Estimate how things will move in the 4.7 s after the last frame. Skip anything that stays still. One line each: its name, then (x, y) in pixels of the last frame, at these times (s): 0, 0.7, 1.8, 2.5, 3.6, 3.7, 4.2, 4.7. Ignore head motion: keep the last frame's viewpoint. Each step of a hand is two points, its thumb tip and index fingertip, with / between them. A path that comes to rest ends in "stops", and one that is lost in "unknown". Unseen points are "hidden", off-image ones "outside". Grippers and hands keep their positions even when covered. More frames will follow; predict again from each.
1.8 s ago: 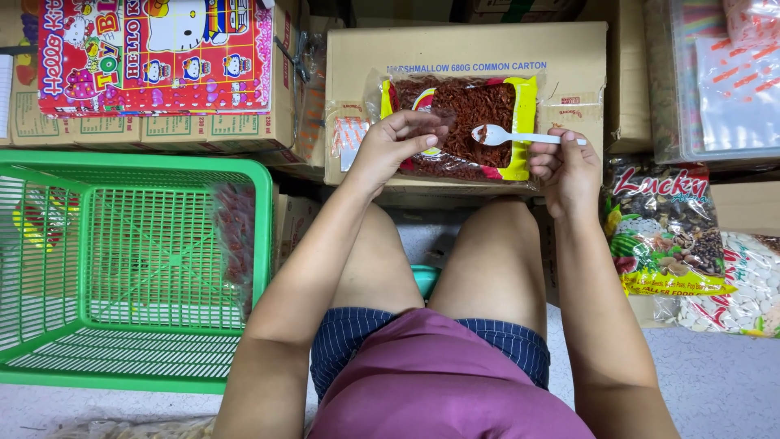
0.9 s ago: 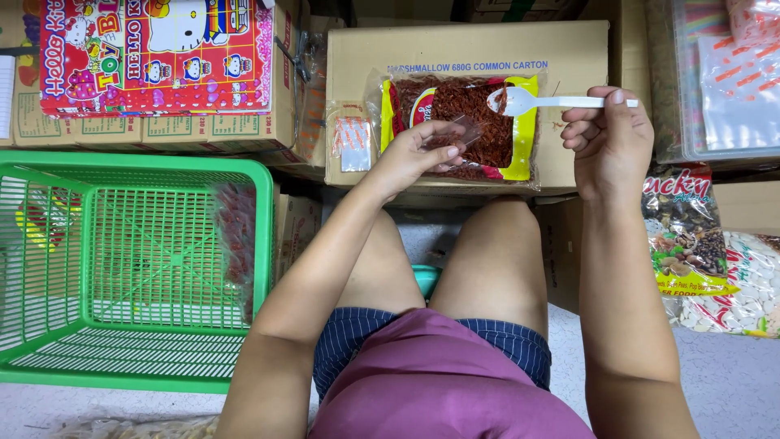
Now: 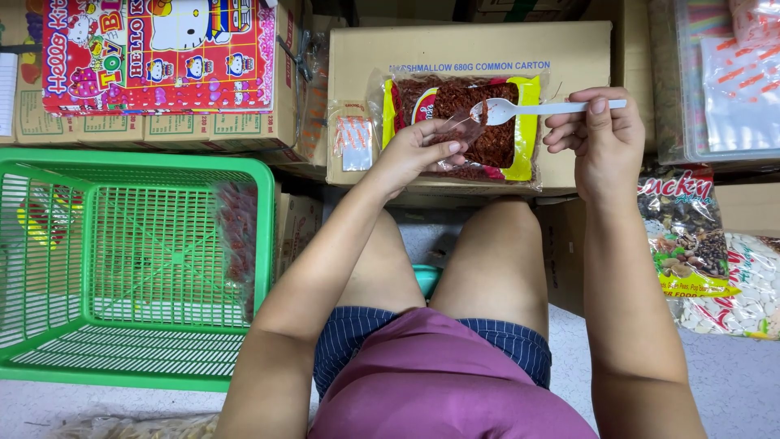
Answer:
white plastic spoon: (536, 110) (521, 114) (526, 108) (559, 99) (536, 123) (542, 121) (547, 119) (549, 117)
left hand: (458, 147)/(463, 127) (464, 152)/(466, 130) (465, 156)/(472, 126) (465, 149)/(471, 136) (435, 129)/(450, 112) (436, 130)/(451, 113) (441, 142)/(458, 118) (440, 147)/(459, 122)
right hand: (598, 98)/(579, 100) (559, 93)/(543, 99) (569, 87)/(554, 90) (623, 68)/(603, 79) (589, 114)/(572, 115) (595, 111)/(578, 112) (604, 109)/(585, 109) (606, 108)/(589, 108)

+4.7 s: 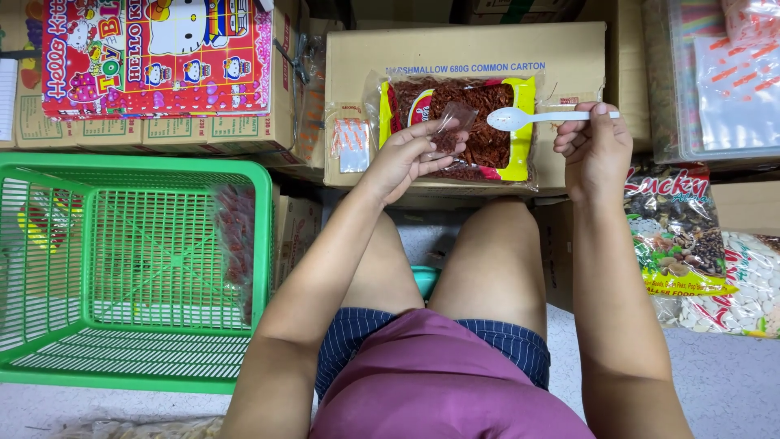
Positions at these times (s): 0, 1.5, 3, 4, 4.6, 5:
white plastic spoon: (545, 117) (527, 102) (522, 126) (506, 125) (494, 116) (496, 123)
small clear plastic pouch: (450, 130) (413, 115) (420, 123) (412, 119) (402, 120) (399, 120)
left hand: (437, 148)/(456, 122) (393, 112)/(422, 104) (400, 121)/(426, 112) (394, 112)/(419, 103) (384, 114)/(406, 102) (380, 113)/(404, 101)
right hand: (602, 107)/(585, 107) (575, 90)/(558, 92) (567, 107)/(547, 113) (556, 109)/(537, 112) (533, 106)/(526, 109) (538, 113)/(528, 116)

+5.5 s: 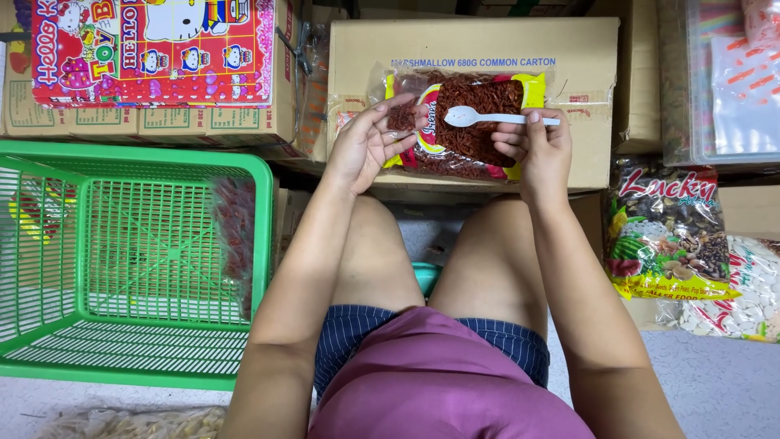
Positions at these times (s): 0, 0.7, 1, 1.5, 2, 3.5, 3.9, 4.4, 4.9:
white plastic spoon: (496, 118) (542, 101) (544, 107) (529, 118) (555, 102) (550, 119) (532, 118) (554, 111) (554, 98)
small clear plastic pouch: (405, 115) (453, 141) (459, 143) (458, 145) (452, 134) (433, 124) (431, 123) (429, 122) (445, 138)
left hand: (386, 107)/(411, 95) (443, 153)/(461, 135) (451, 155)/(467, 139) (452, 157)/(468, 140) (451, 144)/(460, 126) (423, 129)/(433, 117) (421, 128)/(430, 117) (418, 127)/(429, 116) (419, 115)/(450, 133)
right hand: (537, 113)/(527, 111) (599, 98)/(584, 93) (594, 96)/(585, 96) (573, 115)/(565, 113) (600, 89)/(592, 93) (588, 103)/(576, 108) (574, 107)/(556, 109) (607, 100)/(590, 102) (613, 87)/(593, 89)

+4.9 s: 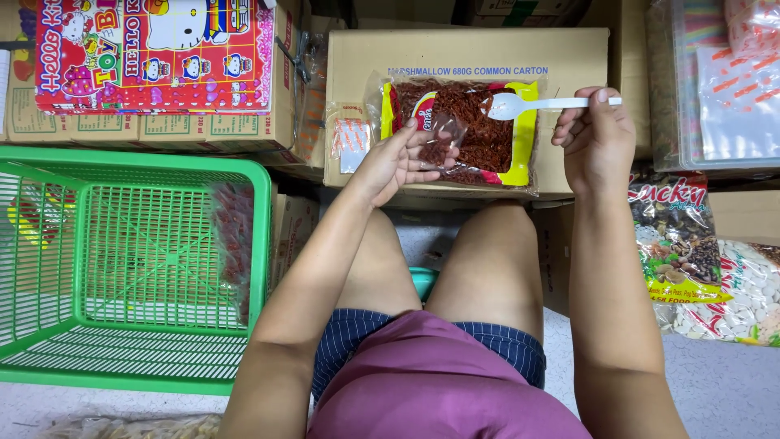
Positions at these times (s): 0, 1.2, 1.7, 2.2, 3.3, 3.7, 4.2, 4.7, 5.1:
white plastic spoon: (546, 104) (527, 120) (530, 120) (531, 122) (530, 114) (536, 109) (512, 118) (512, 120) (504, 124)
small clear plastic pouch: (440, 143) (447, 154) (453, 154) (450, 148) (457, 154) (459, 157) (448, 159) (444, 162) (451, 167)
left hand: (414, 121)/(445, 138) (435, 127)/(449, 145) (448, 170)/(461, 146) (445, 158)/(452, 133) (458, 166)/(464, 144) (458, 171)/(467, 152) (457, 168)/(468, 151) (456, 170)/(464, 147) (459, 165)/(474, 149)
right hand: (603, 93)/(584, 95) (579, 100)/(562, 102) (565, 100)/(558, 105) (574, 112)/(564, 110) (561, 89)/(554, 98) (571, 78)/(562, 89) (538, 82)/(535, 94) (545, 80)/(539, 92) (531, 88)/(523, 100)

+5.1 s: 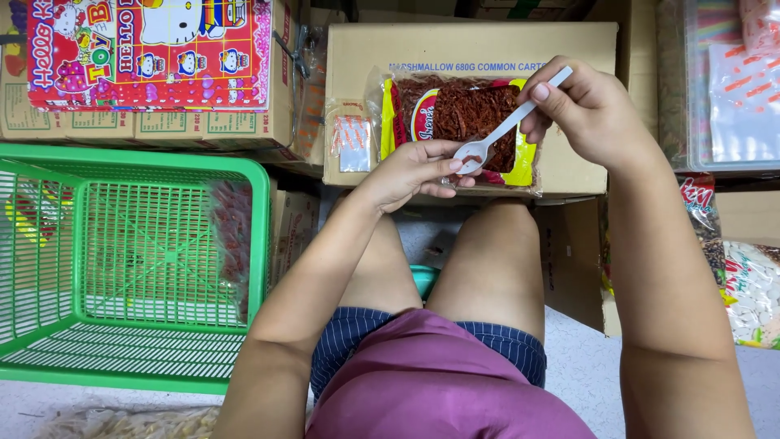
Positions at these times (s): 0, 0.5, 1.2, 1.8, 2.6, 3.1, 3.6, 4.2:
white plastic spoon: (507, 124) (533, 113) (591, 71) (533, 117) hidden hidden (563, 111) (521, 122)
small clear plastic pouch: (452, 167) (459, 158) (446, 145) (362, 156) (201, 278) (232, 271) hidden hidden
left hand: (461, 166)/(476, 148) (450, 161)/(467, 145) (430, 136)/(451, 132) (353, 151)/(362, 143) (193, 277)/(197, 271) (222, 269)/(224, 263) (204, 239)/(205, 234) (354, 173)/(354, 170)
right hand: (535, 88)/(528, 100) (560, 83)/(557, 96) (663, 47)/(645, 55) (576, 105)/(560, 109) unknown

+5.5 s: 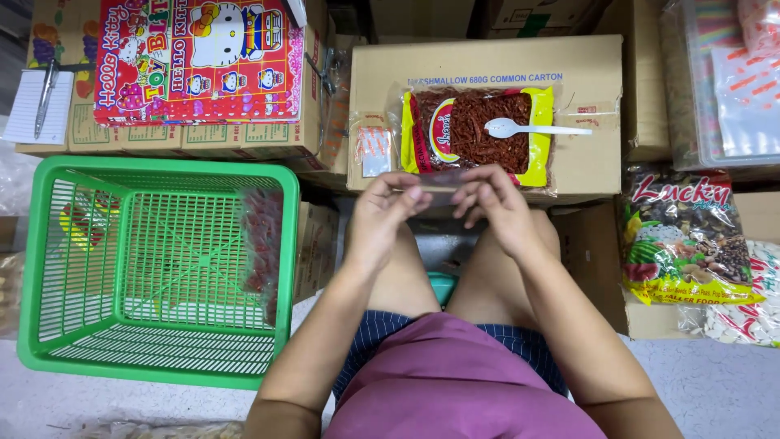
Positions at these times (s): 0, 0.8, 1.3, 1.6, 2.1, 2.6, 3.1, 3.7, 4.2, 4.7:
white plastic spoon: (534, 129) (534, 129) (538, 120) (523, 123) (516, 122) (536, 117) (531, 121) (520, 117) (496, 110) (491, 101)
small clear plastic pouch: (440, 189) (432, 211) (414, 198) (414, 194) (417, 180) (447, 131) (462, 141) (459, 145) (446, 142) (448, 136)
left hand: (416, 189)/(415, 178) (433, 207)/(432, 197) (409, 199)/(408, 190) (409, 197)/(408, 185) (412, 178)/(405, 173) (441, 126)/(436, 121) (451, 135)/(447, 130) (453, 139)/(450, 135) (449, 125)/(448, 125) (444, 129)/(448, 115)
right hand: (484, 186)/(464, 175) (535, 146)/(546, 135) (558, 123)/(565, 121) (546, 115)/(553, 115) (539, 115)/(542, 117) (562, 99)/(559, 102) (554, 102)/(544, 106) (543, 94)/(538, 95) (513, 93)/(515, 87) (505, 86)/(510, 79)

